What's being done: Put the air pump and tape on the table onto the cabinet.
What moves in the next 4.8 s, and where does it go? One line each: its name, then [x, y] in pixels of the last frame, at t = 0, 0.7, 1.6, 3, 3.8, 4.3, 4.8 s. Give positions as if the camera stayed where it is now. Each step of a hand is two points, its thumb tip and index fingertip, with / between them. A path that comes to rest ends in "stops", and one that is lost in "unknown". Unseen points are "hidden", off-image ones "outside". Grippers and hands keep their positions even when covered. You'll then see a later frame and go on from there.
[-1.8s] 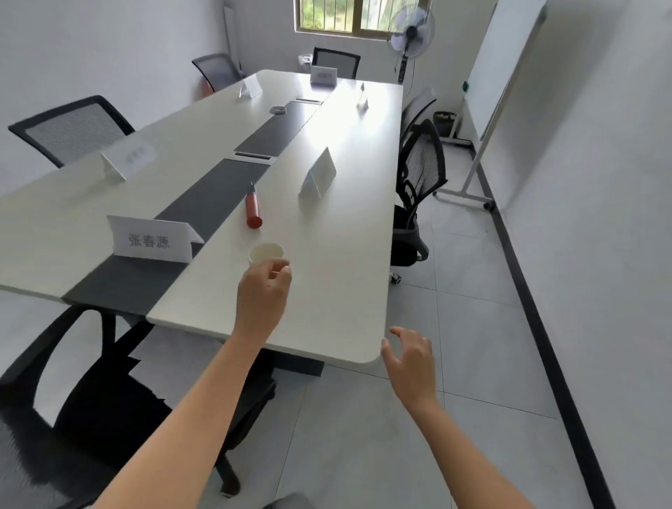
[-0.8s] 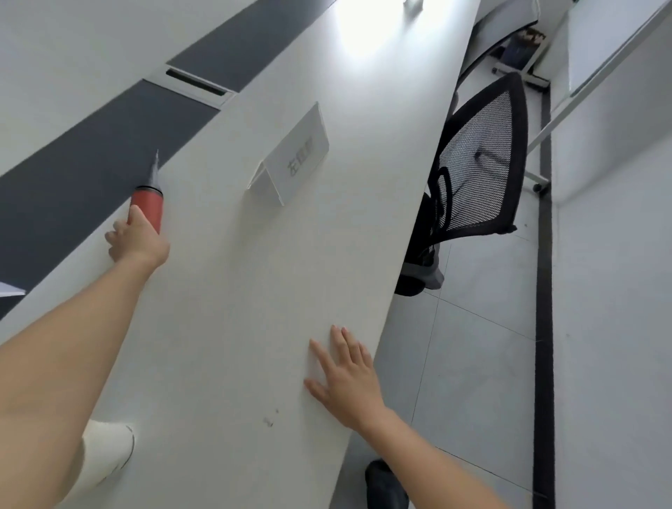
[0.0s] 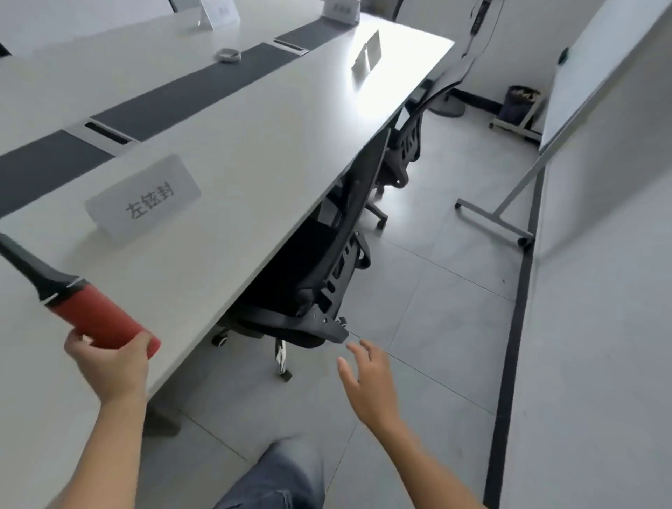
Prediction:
red air pump with black nozzle: [82, 303] [332, 109] [382, 92] [293, 94] [288, 95] [337, 102] [489, 184]
white tape roll: [229, 56] [229, 56] [229, 56] [229, 56] [247, 71] [319, 98] [423, 167]
left hand: [153, 334]/[87, 321] [358, 145]/[335, 116] [398, 104]/[376, 102] [303, 108]/[290, 127] [300, 115]/[288, 129] [347, 126]/[337, 129] [480, 199]/[484, 215]
right hand: [337, 355]/[344, 339] [502, 213]/[498, 214] [448, 128]/[442, 125] [287, 80]/[278, 77] [254, 68]/[250, 70] [330, 97]/[330, 97] [438, 174]/[444, 156]

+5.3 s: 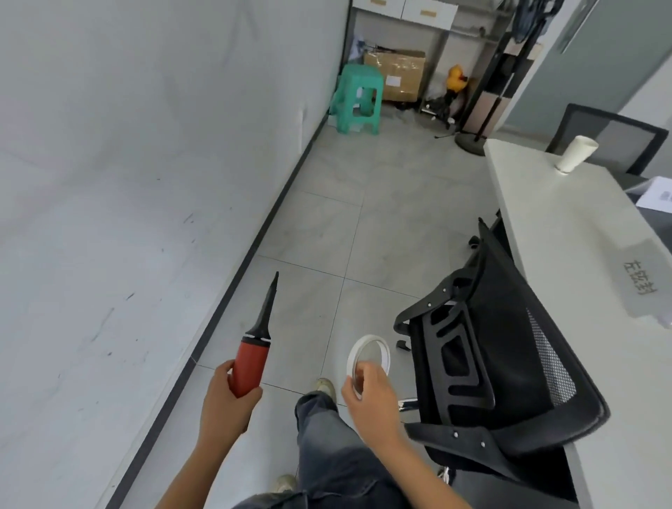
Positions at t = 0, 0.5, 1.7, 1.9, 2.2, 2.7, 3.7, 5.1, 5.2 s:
red air pump with black nozzle: [253, 349] [278, 228] [300, 113] [309, 91] [317, 73] [336, 38] [379, 40] [396, 9] [405, 4]
white tape roll: [369, 361] [371, 229] [341, 114] [356, 85] [363, 69] [372, 45] [416, 40] [430, 4] outside
left hand: [261, 388]/[240, 361] [289, 243]/[268, 235] [302, 118]/[295, 116] [313, 96]/[304, 94] [321, 78]/[312, 77] [340, 43]/[333, 43] [382, 42]/[375, 43] [399, 12]/[393, 13] [408, 7]/[401, 7]
right hand: [345, 376]/[351, 378] [360, 249]/[360, 249] [334, 127]/[335, 131] [351, 100]/[352, 103] [358, 88]/[356, 87] [368, 62]/[370, 64] [410, 59]/[411, 59] [425, 24]/[425, 24] [433, 19]/[433, 19]

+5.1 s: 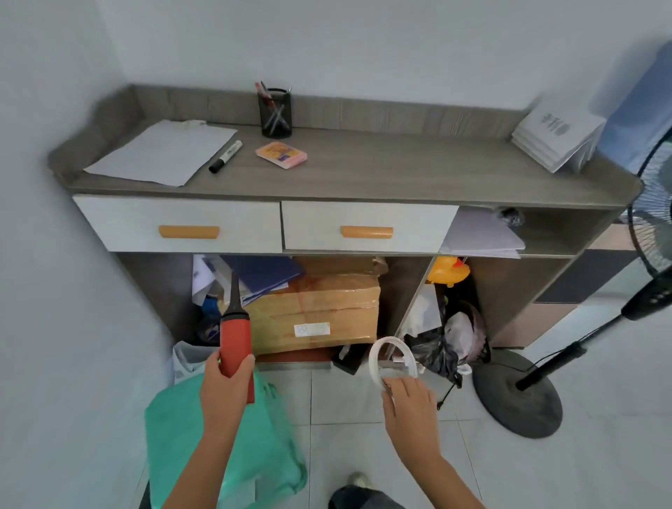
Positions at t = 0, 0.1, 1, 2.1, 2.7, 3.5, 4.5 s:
red air pump with black nozzle: [235, 334] [272, 293] [322, 135] hidden hidden hidden hidden
white tape roll: [393, 363] [422, 314] [362, 122] [375, 125] hidden hidden hidden
left hand: [252, 354]/[229, 344] [286, 313]/[258, 302] [323, 145]/[310, 138] [455, 224]/[459, 221] outside outside unknown
right hand: [384, 393]/[381, 386] [407, 346]/[406, 341] [364, 169]/[360, 163] [471, 291]/[490, 284] outside unknown

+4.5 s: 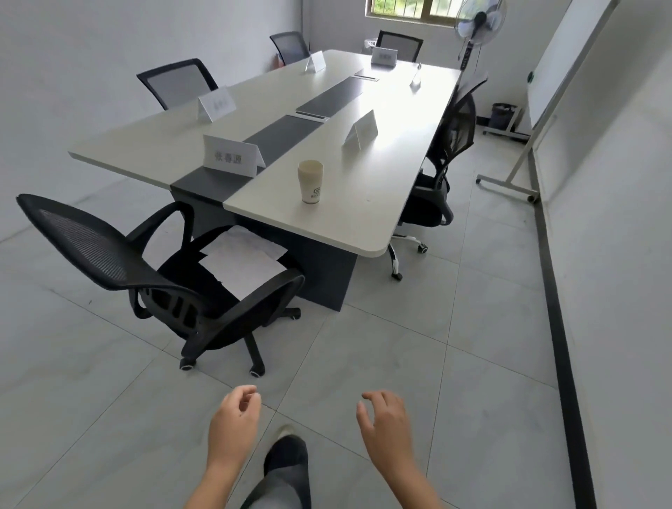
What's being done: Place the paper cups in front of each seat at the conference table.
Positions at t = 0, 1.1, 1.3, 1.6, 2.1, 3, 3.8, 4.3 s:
stack of white paper cups: [310, 182] [310, 182] [310, 182] [315, 179] [289, 164] [231, 184] [256, 181] [314, 179]
white paper cup: hidden hidden hidden hidden hidden [277, 159] [280, 177] [280, 177]
left hand: [256, 394]/[260, 387] [296, 200]/[284, 182] [308, 194]/[290, 179] [316, 194]/[295, 179] [295, 175]/[281, 150] [242, 189]/[214, 168] [263, 192]/[246, 161] [314, 188]/[312, 166]
right hand: [359, 398]/[361, 390] [322, 177]/[327, 180] [314, 169]/[310, 171] [317, 194]/[316, 187] [299, 160]/[299, 164] [279, 157]/[277, 158] [268, 177]/[264, 181] [326, 189]/[325, 194]

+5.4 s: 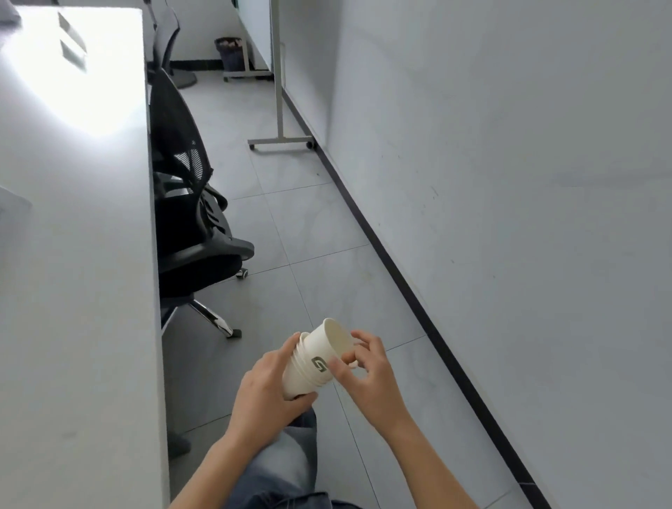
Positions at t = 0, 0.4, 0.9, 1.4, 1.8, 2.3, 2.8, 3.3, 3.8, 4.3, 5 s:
stack of white paper cups: [303, 369] [282, 234] [187, 185] [110, 176] [110, 187] [81, 209] [89, 188] [124, 103] [261, 54] [311, 47] [284, 26]
white paper cup: [329, 345] [304, 213] [202, 152] [138, 108] [120, 139] [92, 169] [89, 169] [89, 169] [89, 169] hidden hidden
left hand: [317, 397]/[303, 333] [296, 249]/[284, 203] [205, 193]/[168, 161] [135, 174]/[73, 172] [129, 174]/[75, 197] [99, 194]/[46, 221] [114, 177]/[52, 199] [143, 118]/[93, 99] [273, 66]/[242, 45] [319, 59]/[301, 37] [292, 37]/[276, 19]
right hand: [328, 364]/[337, 372] [288, 224]/[313, 224] [198, 161]/[215, 157] [137, 113]/[129, 94] [121, 146]/[99, 129] [96, 178]/[74, 163] [84, 165]/[55, 156] [131, 109]/[110, 81] [269, 51]/[259, 44] [314, 43]/[311, 43] [284, 20]/[285, 21]

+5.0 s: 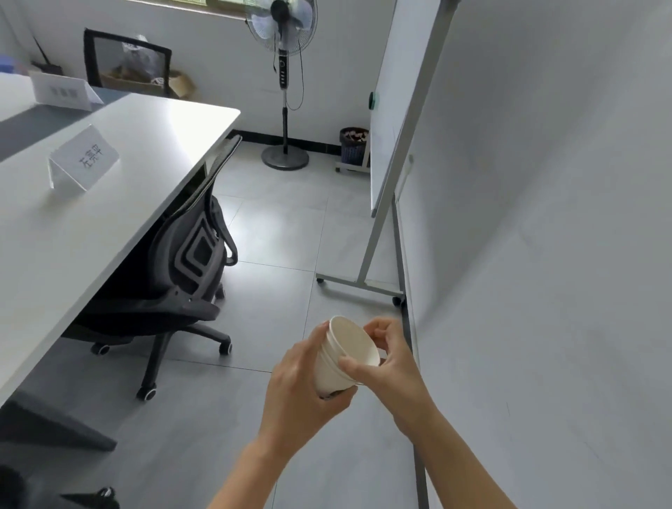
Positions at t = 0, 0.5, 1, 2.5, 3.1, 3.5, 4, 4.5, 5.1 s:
stack of white paper cups: [344, 356] [315, 222] [250, 140] [154, 147] [185, 114] [226, 103] [266, 92] [250, 71] [230, 50]
white paper cup: hidden hidden [250, 138] [158, 132] [163, 133] [163, 133] [163, 133] hidden hidden
left hand: [357, 387]/[332, 321] [327, 239]/[303, 206] [263, 146]/[239, 122] [166, 147]/[128, 143] [201, 124]/[170, 101] [240, 108]/[213, 95] [276, 97]/[256, 90] [259, 79]/[241, 68] [239, 57]/[221, 46]
right hand: [339, 367]/[358, 328] [316, 218]/[325, 208] [258, 118]/[262, 112] [153, 124]/[144, 116] [182, 109]/[175, 104] [224, 100]/[220, 95] [265, 86]/[263, 82] [248, 65]/[246, 61] [228, 45]/[225, 38]

